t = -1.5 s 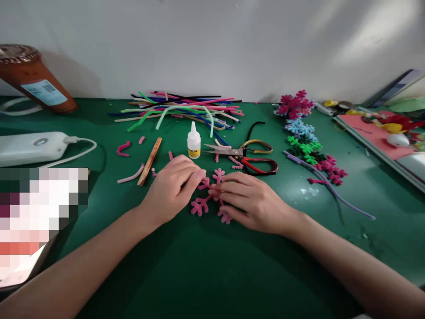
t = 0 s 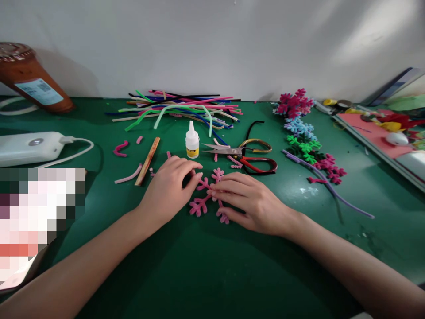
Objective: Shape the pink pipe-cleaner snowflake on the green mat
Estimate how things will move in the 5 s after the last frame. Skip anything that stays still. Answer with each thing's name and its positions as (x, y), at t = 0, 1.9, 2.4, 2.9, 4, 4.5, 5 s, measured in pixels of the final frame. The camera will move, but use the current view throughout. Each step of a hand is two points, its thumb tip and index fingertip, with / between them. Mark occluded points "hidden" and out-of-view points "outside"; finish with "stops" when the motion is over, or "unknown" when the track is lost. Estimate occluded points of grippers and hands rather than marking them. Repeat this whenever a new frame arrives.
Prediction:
light pink pipe-cleaner snowflake: (211, 195) hidden hidden (216, 198) (220, 193) (220, 189) (219, 188)
right hand: (223, 210)/(210, 196) (90, 195)/(34, 199) (62, 190)/outside (236, 169)/(223, 169) (234, 169)/(221, 170) (233, 176)/(219, 176) (231, 177)/(217, 178)

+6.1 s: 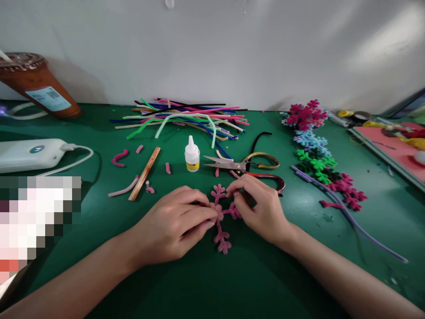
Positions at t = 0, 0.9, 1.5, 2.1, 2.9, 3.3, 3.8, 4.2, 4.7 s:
left hand: (209, 220)/(220, 217) (211, 227)/(223, 223) (212, 228)/(224, 224) (205, 217)/(220, 217) (208, 226)/(226, 223) (208, 225)/(227, 221) (208, 224)/(227, 220) (209, 223)/(223, 219) (211, 225)/(225, 219)
right hand: (238, 191)/(229, 196) (266, 174)/(256, 174) (261, 172)/(251, 172) stops

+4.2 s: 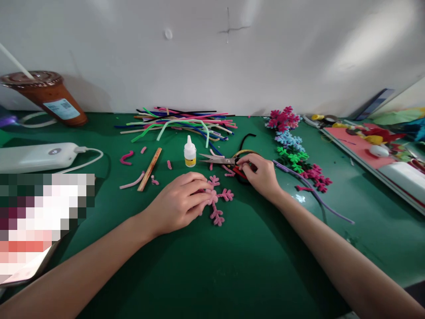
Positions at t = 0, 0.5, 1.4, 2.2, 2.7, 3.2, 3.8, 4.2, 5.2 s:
left hand: (206, 203)/(217, 199) (207, 205)/(218, 200) (207, 205)/(217, 202) (208, 205)/(218, 201) (210, 208)/(221, 202) stops

